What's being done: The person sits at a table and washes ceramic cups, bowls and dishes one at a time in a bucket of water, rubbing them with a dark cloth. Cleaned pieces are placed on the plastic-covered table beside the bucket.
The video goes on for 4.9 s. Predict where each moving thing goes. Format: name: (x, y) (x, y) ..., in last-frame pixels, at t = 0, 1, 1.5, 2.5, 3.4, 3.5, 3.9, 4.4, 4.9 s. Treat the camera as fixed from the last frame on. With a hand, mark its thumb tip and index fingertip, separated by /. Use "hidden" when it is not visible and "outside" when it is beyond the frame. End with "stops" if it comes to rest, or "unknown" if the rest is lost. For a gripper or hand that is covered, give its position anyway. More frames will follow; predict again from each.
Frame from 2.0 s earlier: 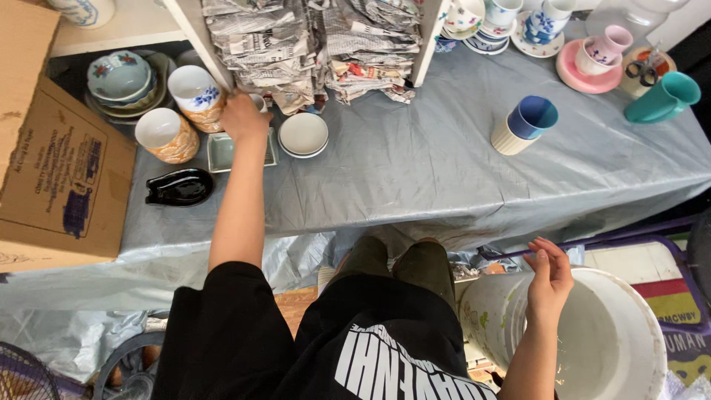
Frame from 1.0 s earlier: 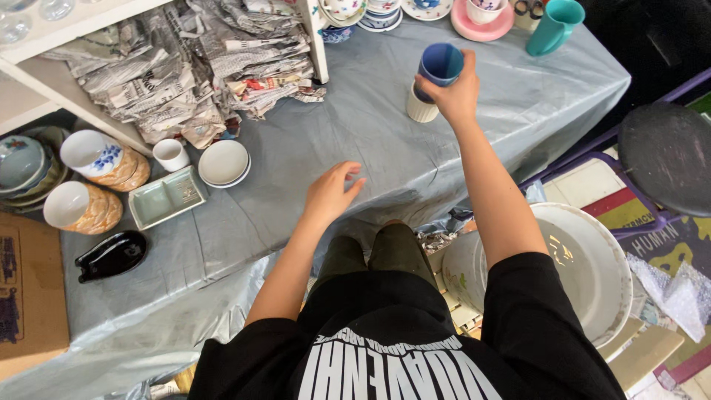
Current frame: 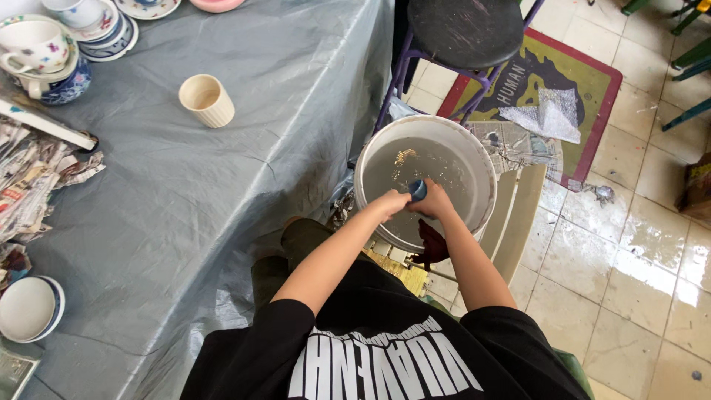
blue ceramic tumbler: (417, 190) (400, 205) (422, 208) (426, 211) (417, 167) (424, 166) (429, 168) (422, 155) (365, 132)
left hand: (414, 195)/(405, 196) (391, 224)/(404, 191) (413, 226)/(435, 196) (407, 218)/(440, 201) (422, 175)/(438, 174) (427, 176)/(445, 173) (432, 169)/(452, 167) (429, 161)/(443, 157) (376, 152)/(363, 105)
right hand: (403, 209)/(419, 174) (421, 213)/(429, 203) (420, 215)/(416, 210) (422, 214)/(415, 209) (420, 208)/(421, 199) (426, 200)/(443, 173) (435, 223)/(447, 193) (449, 198)/(463, 172) (441, 183)/(464, 152)

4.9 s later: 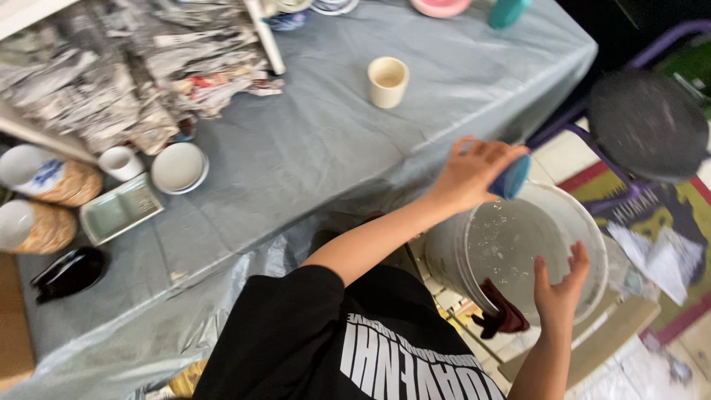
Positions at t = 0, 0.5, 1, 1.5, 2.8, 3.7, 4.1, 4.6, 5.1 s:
blue ceramic tumbler: (505, 176) (230, 150) (129, 235) (174, 183) (206, 139) stops
cream ribbed cup: (388, 82) (388, 82) (388, 82) (388, 82) (410, 149) (505, 257) (494, 252) (484, 256) (497, 265)
left hand: (500, 198)/(519, 152) (259, 161)/(206, 134) (159, 232)/(91, 229) (204, 192)/(146, 170) (367, 172)/(366, 151) (488, 257)/(487, 238) (481, 250)/(480, 234) (485, 245)/(472, 243) (503, 261)/(497, 266)
right hand: (538, 259)/(579, 244) (462, 192)/(482, 168) (379, 171)/(384, 146) (330, 175)/(322, 160) (399, 167)/(415, 149) (505, 259)/(522, 247) (491, 249)/(491, 239) (487, 281)/(501, 276) (485, 273)/(488, 269)

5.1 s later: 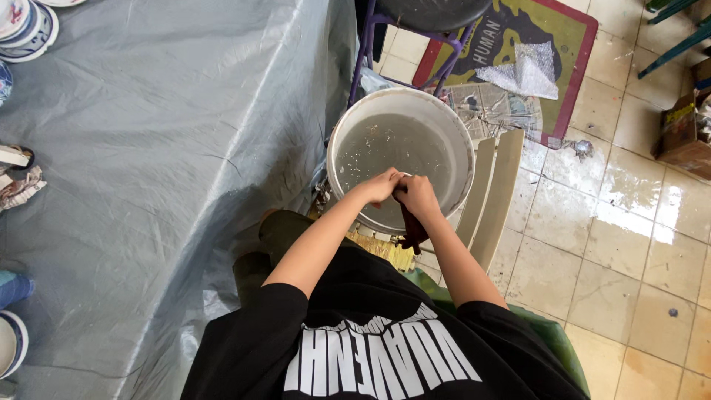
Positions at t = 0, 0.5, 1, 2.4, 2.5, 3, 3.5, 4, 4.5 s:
cream ribbed cup: (399, 181) (401, 180) (400, 180) (389, 180) (391, 174) (403, 146) (421, 156) (411, 160) (401, 170)
left hand: (403, 173)/(403, 179) (400, 172)/(404, 171) (388, 202)/(406, 172) (366, 194)/(387, 168) (370, 177)/(392, 161) (399, 148)/(419, 148) (385, 162)/(407, 124) (422, 189)/(405, 134) (402, 185)/(408, 146)
right hand: (396, 192)/(398, 187) (396, 186)/(397, 186) (400, 189)/(393, 186) (380, 211)/(381, 190) (385, 203)/(389, 184) (398, 183)/(425, 138) (408, 172)/(426, 135) (392, 179)/(432, 153) (431, 167)/(422, 156)

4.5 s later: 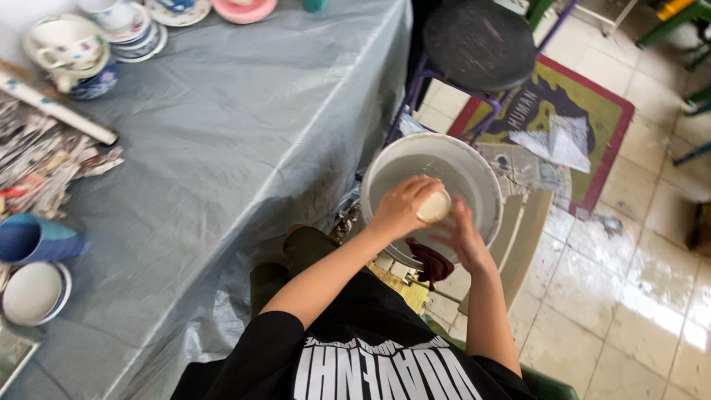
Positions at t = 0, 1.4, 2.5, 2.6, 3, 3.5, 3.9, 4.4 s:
cream ribbed cup: (431, 204) (111, 259) (124, 256) (119, 256) (115, 258) (123, 212) (111, 200) (100, 209)
small white cup: hidden outside (95, 255) (107, 254) (101, 263) (127, 202) (110, 192) (87, 203)
left hand: (428, 222)/(440, 185) (32, 328)/(2, 323) (124, 272)/(111, 256) (134, 270)/(123, 253) (127, 270)/(117, 258) (105, 306)/(79, 298) (130, 283)/(105, 273) (175, 160)/(163, 147)
right hand: (458, 210)/(450, 198) (151, 264)/(127, 216) (155, 264)/(130, 219) (156, 263)/(129, 222) (153, 263)/(128, 222) (153, 218)/(148, 171) (150, 204)/(132, 156) (247, 173)/(244, 140)

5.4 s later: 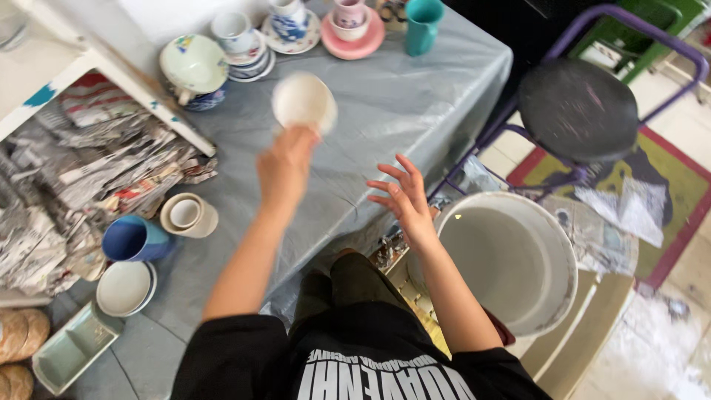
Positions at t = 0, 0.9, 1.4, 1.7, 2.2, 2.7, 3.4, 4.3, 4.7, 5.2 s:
white floral teacup: (303, 104) (475, 263) (485, 250) (491, 243) (458, 261) (476, 278) (489, 276) (491, 272) (488, 264) (498, 253)
dark maroon cloth: (501, 330) (501, 330) (501, 330) (501, 330) (482, 326) (482, 325) (485, 321) (484, 318) (476, 313) (483, 306)
left hand: (313, 143)/(315, 137) (464, 270)/(457, 249) (471, 259)/(473, 239) (471, 245)/(475, 227) (446, 252)/(448, 239) (482, 268)/(475, 272) (491, 268)/(474, 266) (498, 274)/(496, 259) (501, 272)/(490, 258) (509, 254)/(497, 239)
right hand: (394, 186)/(399, 158) (480, 264)/(493, 247) (492, 256)/(500, 234) (491, 255)/(502, 232) (454, 309)/(459, 301) (476, 281)/(481, 275) (486, 272)/(475, 270) (499, 283)/(494, 271) (500, 278)/(493, 275) (517, 277)/(503, 271)

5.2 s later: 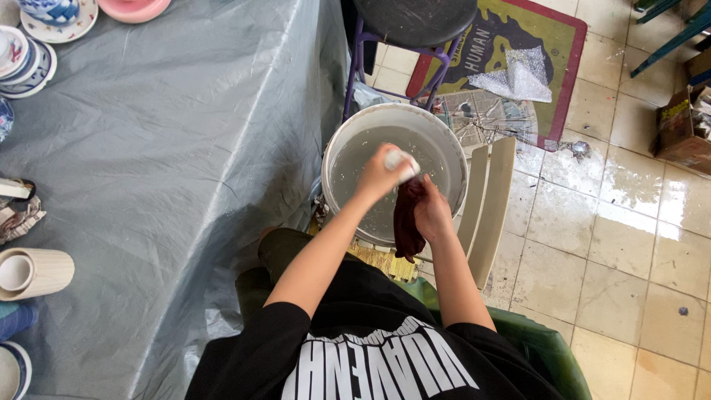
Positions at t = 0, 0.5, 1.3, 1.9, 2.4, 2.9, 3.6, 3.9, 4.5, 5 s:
white floral teacup: (401, 166) (410, 159) (410, 160) (180, 241) (69, 346) (18, 338) outside stops
pale green patterned bowl: outside outside outside outside outside outside outside outside (90, 133) (389, 160)
dark maroon cloth: (408, 219) (407, 237) stops
left hand: (409, 162)/(397, 153) (424, 165)/(408, 138) (395, 176)/(386, 168) (152, 267)/(149, 276) (49, 377)/(59, 381) outside/(13, 373) (90, 239)/(73, 234) (147, 189)/(146, 184) (136, 182)/(128, 169) (382, 183)/(362, 160)
right hand: (427, 180)/(415, 180) (394, 197)/(433, 147) (420, 152)/(423, 143) (190, 228)/(183, 219) (95, 321)/(89, 313) (125, 276)/(119, 278) (42, 111)/(52, 99) outside/(13, 85) (159, 124)/(156, 114) (407, 160)/(407, 150)

